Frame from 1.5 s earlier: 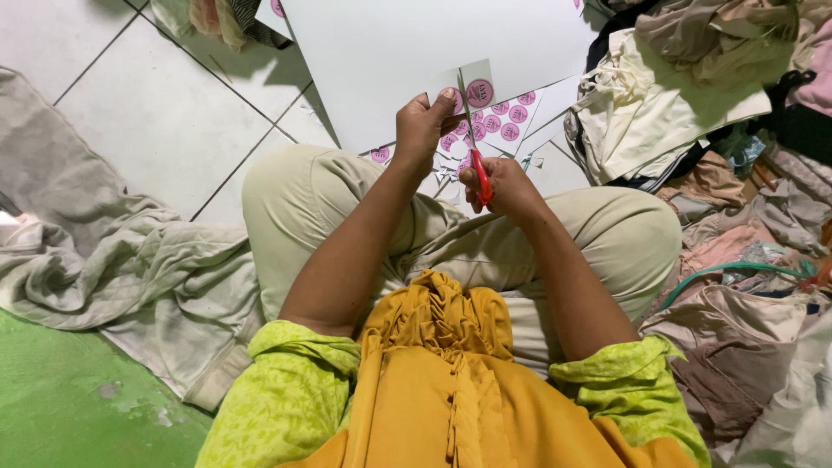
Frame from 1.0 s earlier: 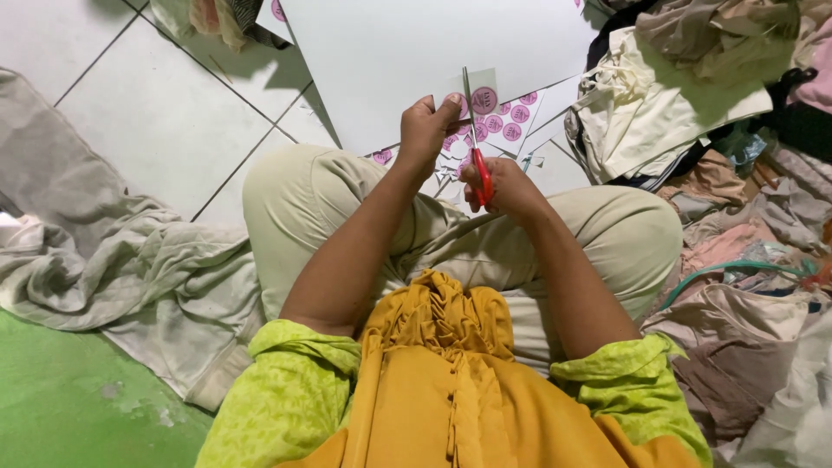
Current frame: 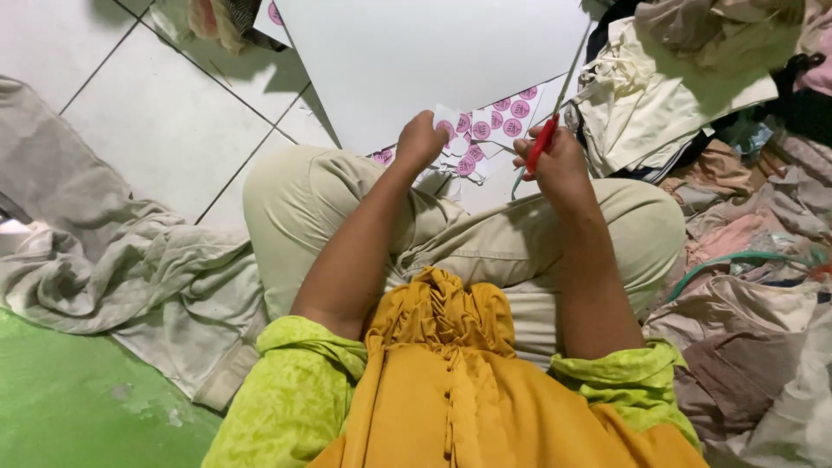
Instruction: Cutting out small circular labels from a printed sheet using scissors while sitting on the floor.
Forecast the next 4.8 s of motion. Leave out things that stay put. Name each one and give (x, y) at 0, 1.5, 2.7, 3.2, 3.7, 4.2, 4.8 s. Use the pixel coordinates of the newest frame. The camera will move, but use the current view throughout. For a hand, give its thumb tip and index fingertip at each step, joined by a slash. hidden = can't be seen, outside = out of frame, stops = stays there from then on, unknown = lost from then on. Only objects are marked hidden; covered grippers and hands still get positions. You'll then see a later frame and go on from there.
red-handled scissors: (554, 117) (554, 121) (482, 148) stops
round pink paper label: (443, 130) (506, 147) (456, 100) (465, 113) stops
left hand: (443, 132)/(432, 121) (506, 162)/(497, 113) (458, 102)/(454, 110) (471, 115)/(462, 116) stops
right hand: (515, 141)/(533, 136) (511, 153)/(523, 144) (471, 191)/(458, 171) (485, 186)/(459, 178) (484, 189)/(461, 183) (475, 190)/(465, 184) (485, 189)/(464, 184)

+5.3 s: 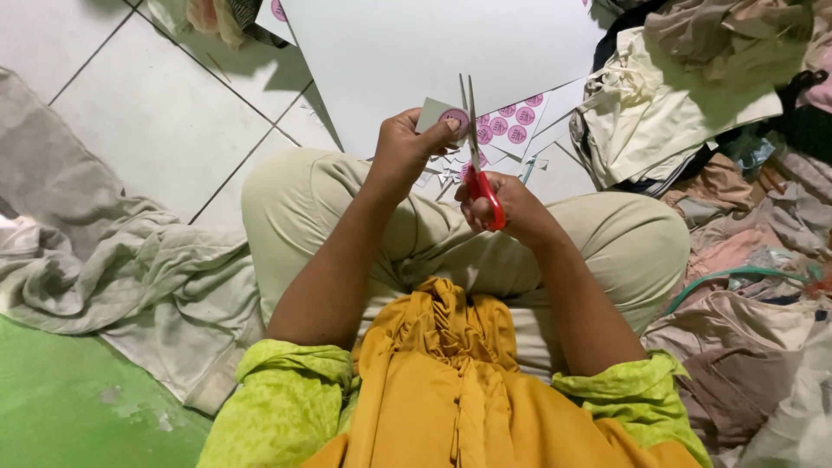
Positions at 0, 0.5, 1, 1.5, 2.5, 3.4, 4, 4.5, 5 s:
round pink paper label: (454, 124) (447, 125) (441, 130) (436, 132) (439, 118) (454, 128) (447, 127) stops
left hand: (456, 124)/(449, 123) (449, 127)/(444, 125) (447, 133)/(442, 126) (439, 136)/(436, 130) (453, 119)/(440, 123) (465, 135)/(457, 133) (455, 137)/(452, 133) (450, 138)/(450, 134) (452, 131)/(450, 129)

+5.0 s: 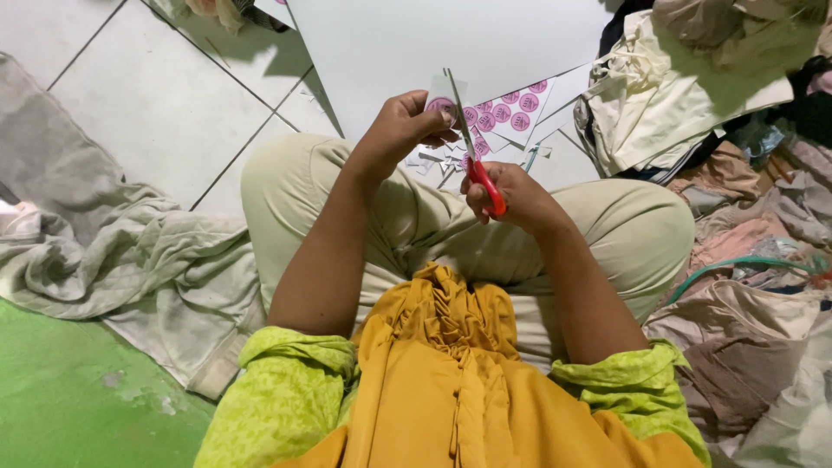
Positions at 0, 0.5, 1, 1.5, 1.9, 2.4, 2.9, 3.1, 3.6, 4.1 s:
left hand: (451, 119)/(449, 117) (457, 111)/(453, 111) (468, 121)/(460, 122) (469, 120)/(461, 121) (465, 119)/(458, 120) (465, 119)/(458, 122) (462, 117)/(455, 120) (461, 112)/(457, 119) (465, 124)/(462, 129) (460, 128)/(456, 130)
right hand: (468, 195)/(470, 195) (463, 183)/(457, 186) (465, 187)/(458, 184) (467, 187)/(456, 184) (468, 185)/(459, 185) (465, 185)/(463, 188) (465, 186)/(465, 188) (464, 184)/(460, 188) (472, 188)/(462, 183) (470, 189)/(467, 190)

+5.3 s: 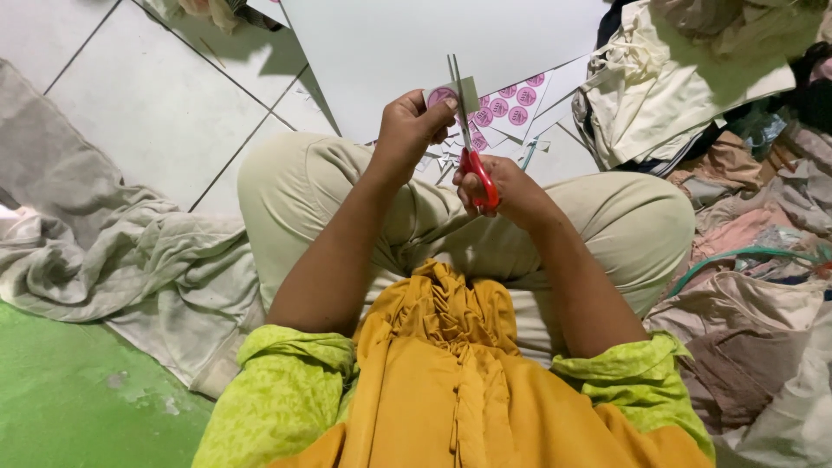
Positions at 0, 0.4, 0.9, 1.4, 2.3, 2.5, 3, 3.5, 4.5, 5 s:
left hand: (455, 104)/(446, 114) (456, 112)/(447, 118) (452, 121)/(449, 122) (449, 122)/(445, 124) (445, 115)/(437, 118) (446, 110)/(441, 118) (446, 118)/(442, 120) stops
right hand: (462, 179)/(460, 183) (463, 182)/(454, 182) (463, 186)/(461, 184) (464, 184)/(463, 183) (463, 187)/(470, 188) (464, 186)/(468, 191) (462, 190)/(463, 193) (463, 191)/(467, 192) (461, 192)/(471, 196) (462, 172)/(472, 186)

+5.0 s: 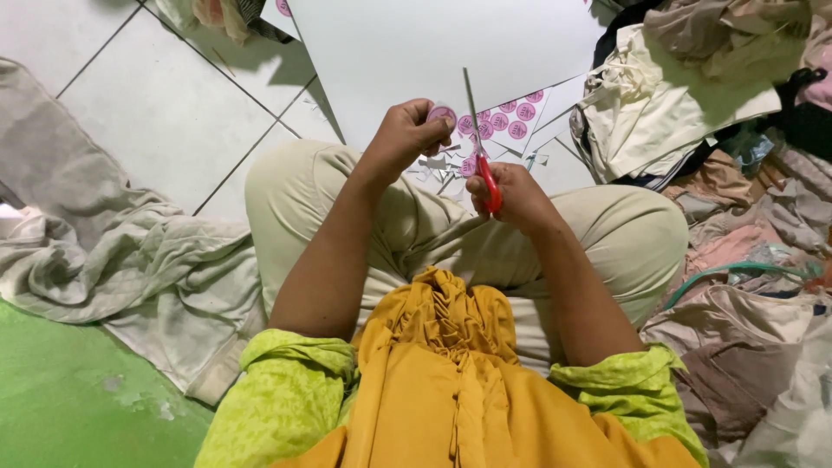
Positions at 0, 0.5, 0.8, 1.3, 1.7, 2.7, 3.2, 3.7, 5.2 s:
red-handled scissors: (477, 143) (486, 142) (496, 139) (531, 125) (506, 136) (474, 151) stops
round pink paper label: (441, 118) (440, 104) (445, 109) (485, 144) (465, 120) (457, 119) stops
left hand: (449, 127)/(442, 129) (454, 113)/(448, 119) (456, 117)/(454, 120) (488, 156)/(481, 158) (473, 128)/(469, 134) (464, 128)/(459, 132) (459, 133)/(455, 136) (459, 133)/(453, 135) (465, 127)/(458, 129)
right hand: (465, 180)/(474, 194) (464, 178)/(473, 181) (468, 173)/(478, 168) (493, 152)/(499, 151) (479, 167)/(480, 164) (474, 187)/(461, 189) (478, 189)/(465, 193) (475, 192)/(469, 196) (471, 195)/(467, 197)

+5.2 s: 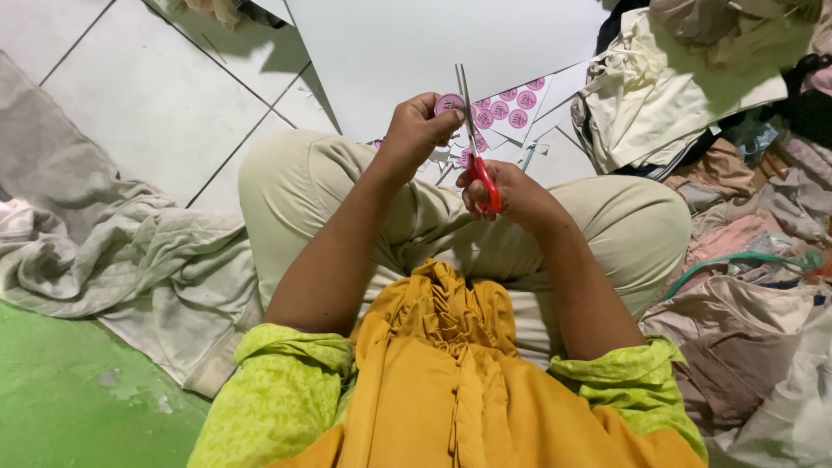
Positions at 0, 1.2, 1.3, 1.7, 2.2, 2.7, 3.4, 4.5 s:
red-handled scissors: (472, 143) (471, 143) (471, 144) (470, 147) (472, 149) (506, 125) (594, 122) (548, 110)
round pink paper label: (450, 108) (443, 106) (441, 107) (439, 108) (438, 110) (435, 104) (467, 135) (467, 135)
round pink label on white paper square: hidden hidden hidden hidden hidden (440, 131) (446, 132) (452, 109)
left hand: (463, 117)/(456, 119) (455, 117)/(446, 118) (452, 120)/(446, 118) (447, 123)/(443, 122) (445, 126)/(440, 125) (445, 117)/(445, 115) (448, 133)/(438, 109) (464, 113)/(436, 113)
right hand: (469, 187)/(464, 189) (467, 185)/(470, 190) (469, 187)/(471, 191) (468, 188)/(472, 195) (467, 187)/(478, 197) (479, 162)/(488, 157) (561, 123)/(552, 132) (517, 127)/(513, 137)

